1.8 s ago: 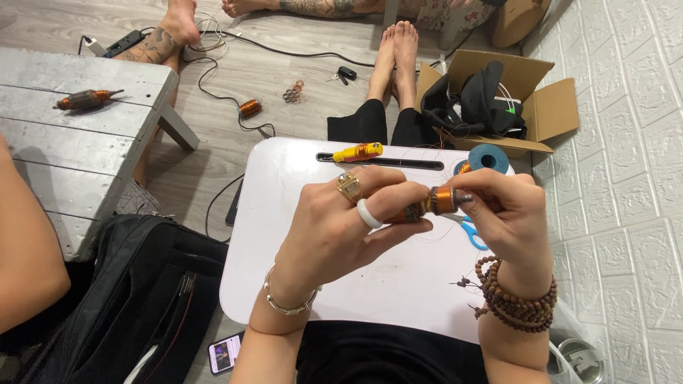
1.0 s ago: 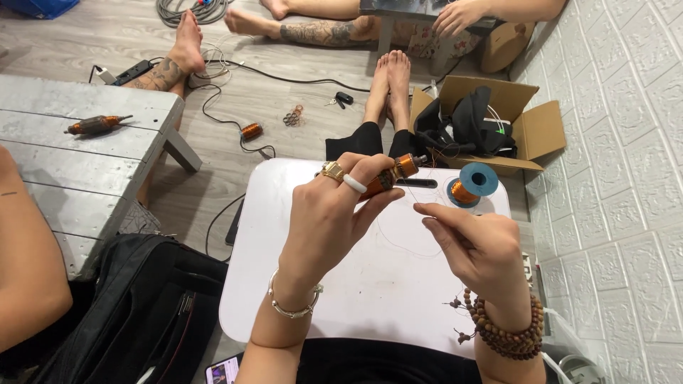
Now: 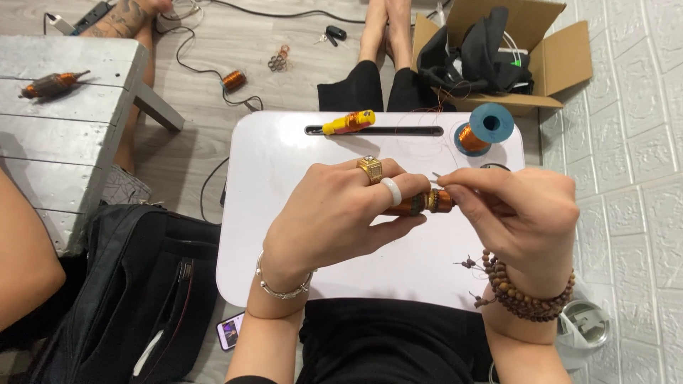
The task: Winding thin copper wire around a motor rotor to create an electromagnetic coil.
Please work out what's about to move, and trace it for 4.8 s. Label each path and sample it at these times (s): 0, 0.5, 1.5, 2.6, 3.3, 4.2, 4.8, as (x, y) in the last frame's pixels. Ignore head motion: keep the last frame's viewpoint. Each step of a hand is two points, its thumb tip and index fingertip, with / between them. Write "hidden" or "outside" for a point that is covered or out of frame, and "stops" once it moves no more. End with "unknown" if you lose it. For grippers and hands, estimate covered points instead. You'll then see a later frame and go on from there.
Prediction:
copper-wound motor rotor: (406, 203) (411, 214) (403, 212) (402, 171) (393, 177) (389, 178) (399, 212)
thin copper wire strand: (435, 185) (440, 189) (427, 188) (409, 194) (416, 193) (414, 194) (426, 201)
left hand: (414, 211)/(425, 187) (422, 220)/(432, 195) (416, 212)/(416, 181) (411, 190)/(416, 157) (416, 197)/(404, 154) (411, 194)/(403, 155) (416, 211)/(409, 197)
right hand: (447, 190)/(450, 182) (445, 188)/(447, 178) (435, 185)/(434, 176) (420, 196)/(420, 194) (425, 200)/(424, 195) (424, 200)/(425, 195) (430, 201)/(433, 196)

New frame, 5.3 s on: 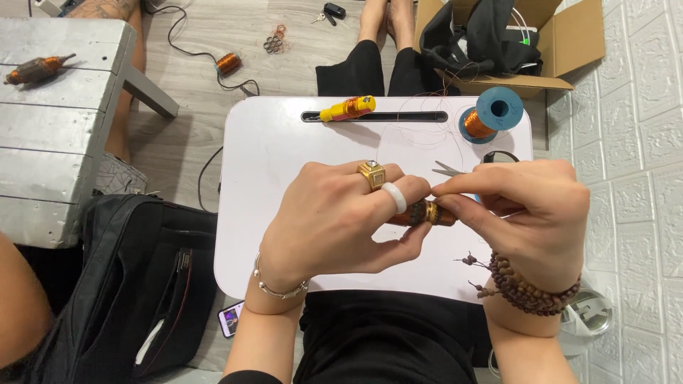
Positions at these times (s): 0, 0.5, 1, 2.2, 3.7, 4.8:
copper-wound motor rotor: (410, 213) (412, 227) (421, 218) (402, 198) (309, 166) (268, 80)
thin copper wire strand: (432, 195) (437, 203) (440, 194) (430, 168) (443, 130) (432, 131)
left hand: (422, 210)/(417, 198) (428, 227)/(437, 200) (428, 224)/(433, 208) (425, 219)/(423, 179) (351, 179)/(344, 138) (289, 104)/(248, 28)
right hand: (439, 207)/(445, 192) (446, 206)/(447, 193) (446, 194)/(447, 187) (446, 173)/(440, 165) (527, 123)/(522, 118) (506, 141)/(504, 131)

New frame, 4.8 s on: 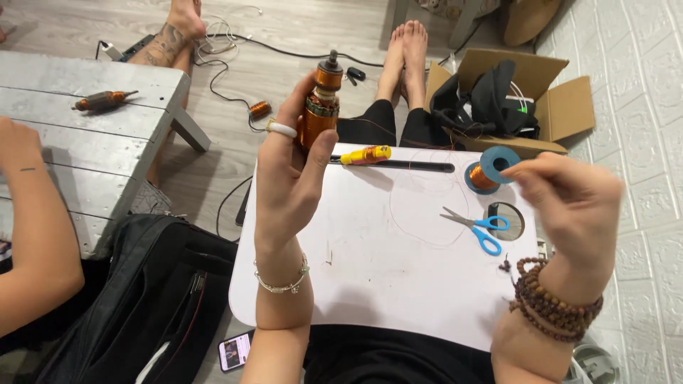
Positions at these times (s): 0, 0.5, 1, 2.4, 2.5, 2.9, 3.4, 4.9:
copper-wound motor rotor: (320, 115) (397, 161) (387, 140) (387, 137) (387, 136) (389, 134) (376, 127) (245, 123)
thin copper wire strand: (448, 169) (420, 220) (392, 198) (381, 209) (381, 209) (380, 209) (375, 212) (335, 207)
left hand: (333, 136)/(312, 77) (406, 188)/(416, 126) (385, 157)/(384, 99) (389, 171)/(378, 92) (393, 169)/(380, 91) (394, 166)/(379, 89) (384, 155)/(360, 80) (263, 142)/(215, 84)
right hand: (513, 182)/(512, 172) (436, 203)/(445, 164) (398, 215)/(381, 215) (389, 217)/(375, 219) (387, 217)/(374, 217) (387, 219)/(374, 217) (380, 223)/(367, 222) (355, 221)/(344, 227)

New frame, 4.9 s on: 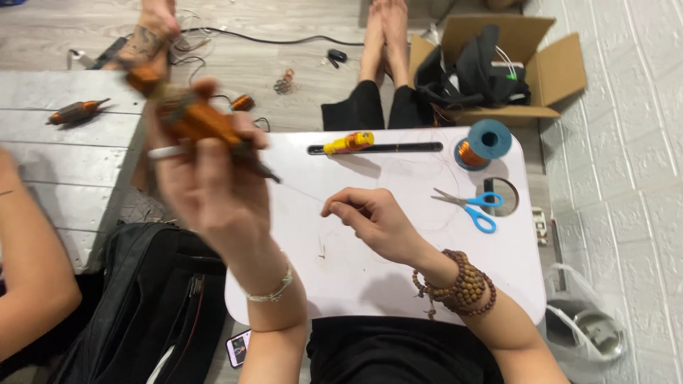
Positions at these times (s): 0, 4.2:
copper-wound motor rotor: (197, 119) (300, 173)
thin copper wire strand: (312, 197) (406, 246)
left hand: (219, 138)/(160, 82) (303, 193)/(309, 157)
right hand: (334, 210)/(324, 217) (558, 239)/(540, 230)

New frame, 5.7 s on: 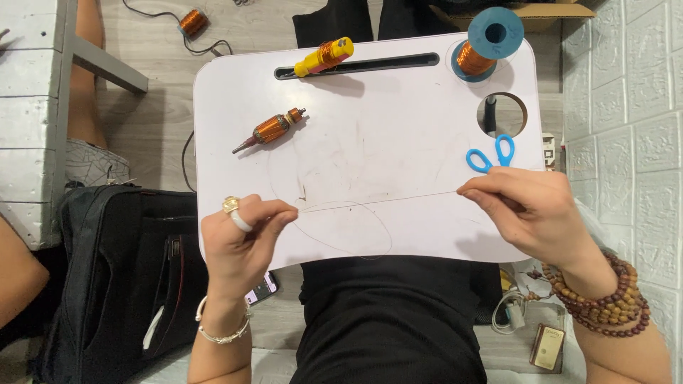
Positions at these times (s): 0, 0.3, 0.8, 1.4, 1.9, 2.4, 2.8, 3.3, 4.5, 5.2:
thin copper wire strand: (374, 202) (370, 200) (401, 200) (415, 211) (421, 204) (422, 205) (421, 206) (414, 212) (410, 209) (418, 218)
left hand: (297, 213)/(293, 216) (275, 209)/(270, 213) (321, 214)/(316, 184) (386, 225)/(392, 217) (395, 234)/(404, 222) (404, 240)/(410, 210) (415, 235)/(417, 210) (404, 220)/(410, 209) (397, 210)/(403, 209) (411, 219)/(418, 218)
right hand: (471, 196)/(465, 193) (481, 196)/(474, 194) (441, 211)/(433, 209) (444, 231)/(454, 204) (440, 212)/(438, 209) (446, 209)/(445, 207) (422, 225)/(421, 217) (426, 221)/(424, 214) (410, 223)/(414, 212) (423, 218)/(419, 217)

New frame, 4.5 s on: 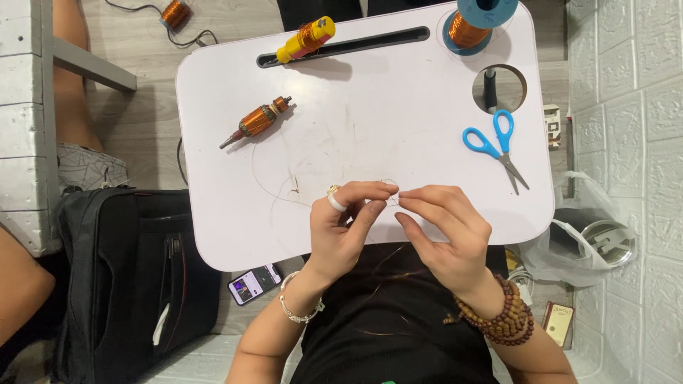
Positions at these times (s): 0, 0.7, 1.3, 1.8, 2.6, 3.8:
thin copper wire strand: (396, 196) (405, 205) (401, 206) (407, 199) (396, 206) (396, 180)
left hand: (382, 198)/(388, 196) (398, 206)/(403, 205) (395, 209)/(400, 205) (380, 209)/(383, 209) (386, 209)/(388, 206) (385, 187)/(389, 178)
right hand: (397, 210)/(399, 199) (410, 204)/(405, 204) (403, 209)/(400, 207) (436, 174)/(435, 177) (405, 206)/(404, 206) (405, 204)/(392, 194)

